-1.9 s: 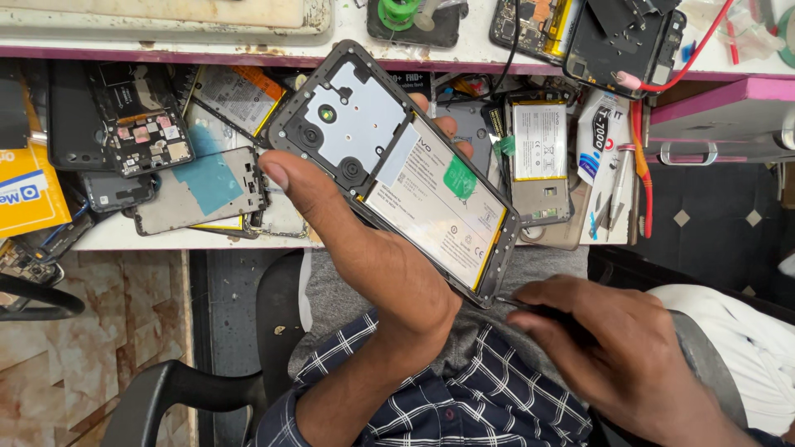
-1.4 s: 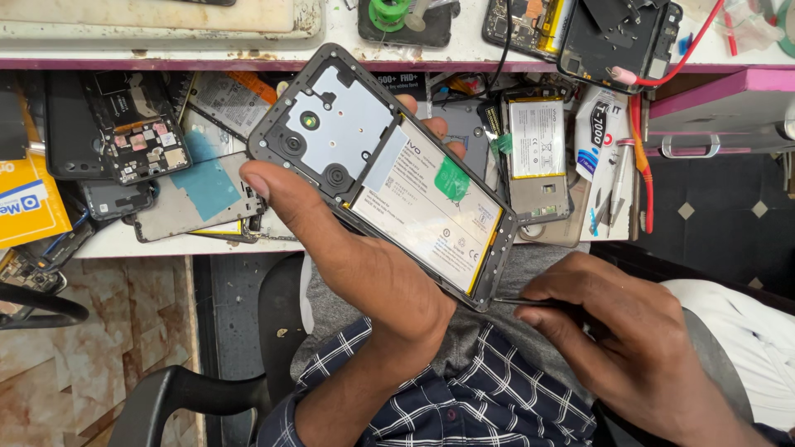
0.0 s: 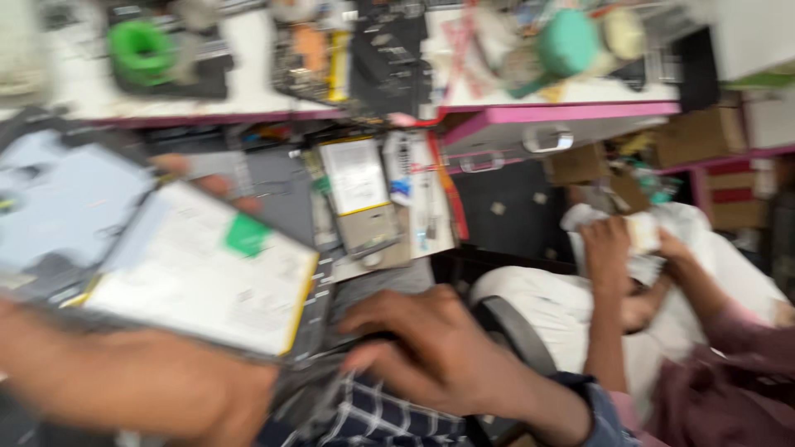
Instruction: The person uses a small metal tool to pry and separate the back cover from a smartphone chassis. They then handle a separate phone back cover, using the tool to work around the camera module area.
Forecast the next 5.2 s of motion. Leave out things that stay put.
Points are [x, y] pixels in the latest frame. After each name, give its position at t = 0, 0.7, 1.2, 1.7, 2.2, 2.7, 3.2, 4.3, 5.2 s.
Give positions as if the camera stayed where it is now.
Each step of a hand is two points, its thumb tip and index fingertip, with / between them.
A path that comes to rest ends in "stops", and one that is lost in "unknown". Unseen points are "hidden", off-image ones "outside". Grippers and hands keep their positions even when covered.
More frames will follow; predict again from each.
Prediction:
opened smartphone with exposed battery: [155, 242] [174, 254] [186, 263] [208, 265] [201, 268] [202, 271] [254, 275] [269, 281] [327, 309]
thin metal pry tool: hidden hidden hidden hidden [356, 353] [352, 368] [344, 382] [351, 382] [358, 420]
right hand: [351, 354]/[350, 337] [387, 352]/[371, 336] [422, 278]/[417, 279] [399, 341]/[377, 309] [377, 362]/[373, 344] [381, 372]/[369, 356] [361, 388]/[359, 361] [371, 378]/[361, 357] [378, 426]/[365, 399]

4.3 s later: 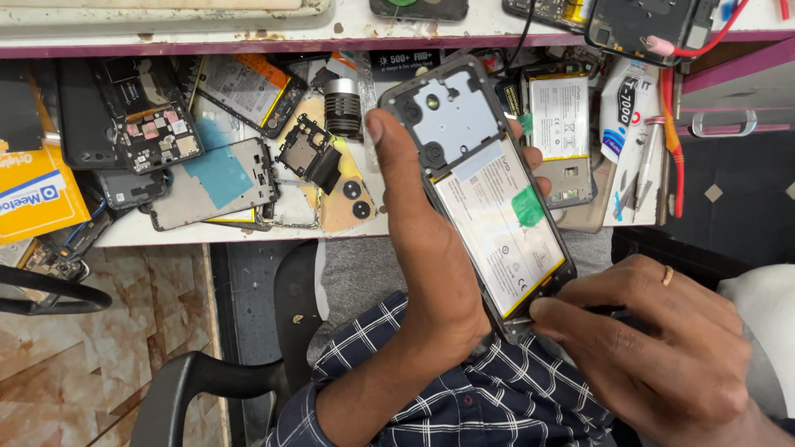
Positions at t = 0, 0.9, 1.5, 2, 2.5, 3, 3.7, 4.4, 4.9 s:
opened smartphone with exposed battery: [478, 196] [521, 241] [541, 255] [534, 249] [535, 249] [495, 205] [529, 238] [580, 216] [615, 317]
thin metal pry tool: [527, 322] [529, 359] hidden hidden [560, 373] [540, 362] [632, 302] [740, 232] [698, 228]
left hand: [362, 138]/[497, 128] [429, 140]/[561, 175] [463, 153]/[582, 192] [450, 149]/[571, 190] [446, 153]/[559, 184] [392, 189]/[494, 154] [433, 139]/[568, 158] [345, 190]/[529, 127] [565, 236]/[670, 284]
right hand: [547, 325]/[546, 300] [548, 374]/[542, 342] [555, 387]/[545, 359] [565, 364]/[551, 330] [552, 390]/[546, 325] [554, 374]/[547, 338] [633, 317]/[640, 283] [661, 273]/[634, 253] [637, 265]/[624, 259]

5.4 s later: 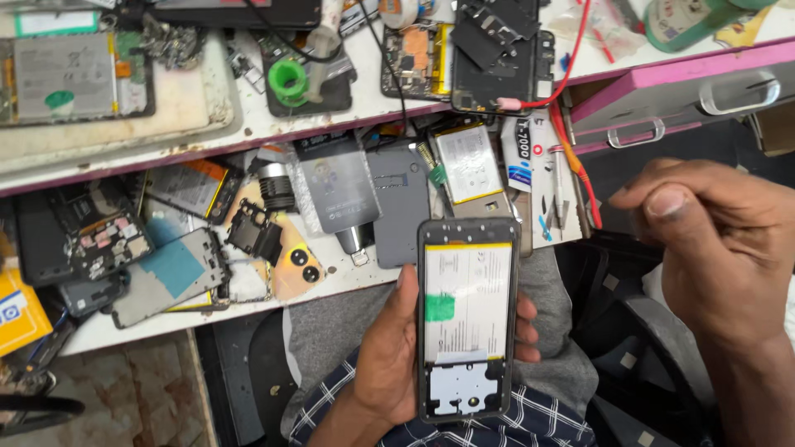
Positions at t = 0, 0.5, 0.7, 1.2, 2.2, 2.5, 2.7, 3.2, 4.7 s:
opened smartphone with exposed battery: [467, 320] [446, 323] [445, 325] [443, 325] [435, 330] [437, 330] [433, 334] [427, 341] [424, 344]
thin metal pry tool: [547, 253] [514, 264] [508, 268] [547, 262] [535, 263] [533, 265] [529, 268] [492, 287] [504, 291]
left hand: [404, 267]/[506, 268] [411, 272]/[487, 268] [417, 272]/[486, 270] [414, 270]/[487, 273] [425, 269]/[477, 275] [426, 267]/[478, 286] [419, 267]/[471, 279] [401, 272]/[466, 286] [400, 271]/[467, 298]
right hand: [647, 197]/[618, 203] [541, 283]/[523, 250] [544, 289]/[514, 254] [540, 286]/[511, 258] [535, 290]/[496, 257] [540, 286]/[497, 257] [535, 287]/[499, 260] [528, 302]/[500, 272] [522, 299]/[508, 273]

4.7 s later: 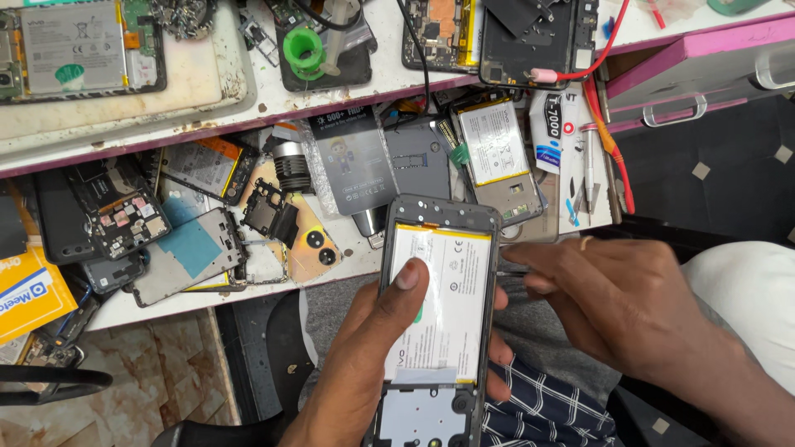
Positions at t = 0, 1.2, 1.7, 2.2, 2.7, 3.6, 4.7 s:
opened smartphone with exposed battery: [432, 333] [429, 333] [429, 336] [428, 335] [427, 336] [428, 332] [419, 304]
thin metal pry tool: [519, 274] [524, 285] [531, 289] [527, 292] [537, 293] [539, 297] hidden
left hand: [406, 255]/[480, 282] [355, 254]/[475, 273] [356, 256]/[463, 261] [354, 255]/[466, 261] [356, 259]/[465, 264] [360, 257]/[466, 263] [352, 234]/[461, 251]
right hand: [538, 282]/[524, 255] [545, 309]/[541, 274] [540, 311]/[541, 278] [549, 311]/[548, 281] [537, 314]/[543, 280] [540, 316]/[546, 284] [482, 340]/[460, 283]

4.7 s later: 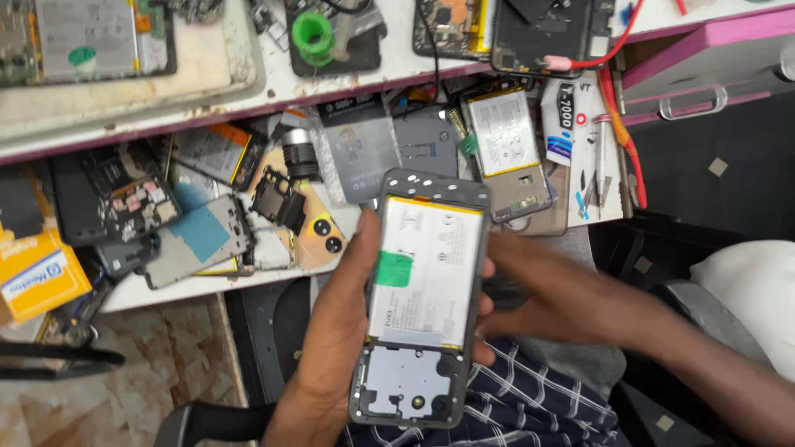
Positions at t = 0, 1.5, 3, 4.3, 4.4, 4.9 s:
opened smartphone with exposed battery: [420, 298] [423, 324] [430, 326] [419, 319] [418, 319] [416, 310]
thin metal pry tool: hidden [529, 288] [516, 297] [515, 302] [517, 306] [509, 293]
left hand: [352, 229]/[461, 245] [351, 248]/[461, 247] [364, 250]/[464, 248] [363, 243]/[453, 242] [362, 243]/[452, 241] [359, 232]/[448, 231]
right hand: [484, 335]/[461, 278] [527, 313]/[532, 278] [537, 315]/[540, 290] [530, 334]/[524, 282] [526, 329]/[526, 291] [530, 312]/[523, 285]

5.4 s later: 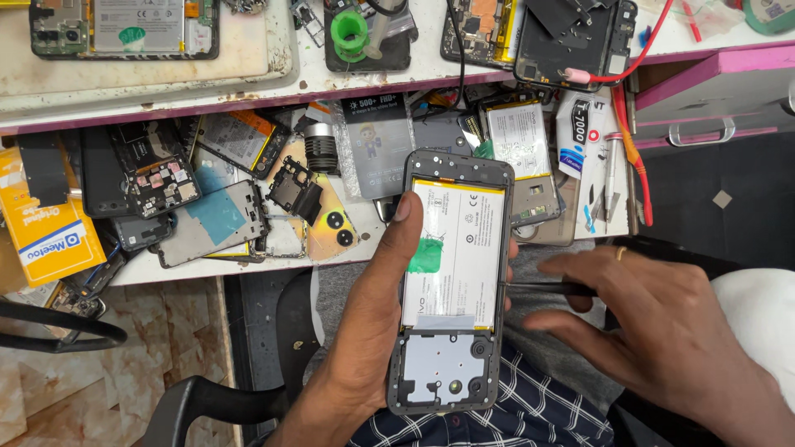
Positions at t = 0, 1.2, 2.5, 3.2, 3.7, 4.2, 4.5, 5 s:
opened smartphone with exposed battery: [452, 281] [446, 287] [443, 284] [440, 283] [436, 278] stops
thin metal pry tool: [553, 288] [538, 303] [530, 308] stops
left hand: [404, 199]/[489, 207] [396, 202]/[486, 206] [393, 201]/[480, 206] [386, 201]/[477, 204] [382, 194]/[473, 201] stops
right hand: [539, 313]/[553, 278] [541, 324]/[548, 293] [539, 330]/[542, 299] [543, 327]/[544, 299] [539, 337]/[536, 293] [546, 330]/[542, 304] [541, 334]/[542, 303] [539, 335]/[544, 308]

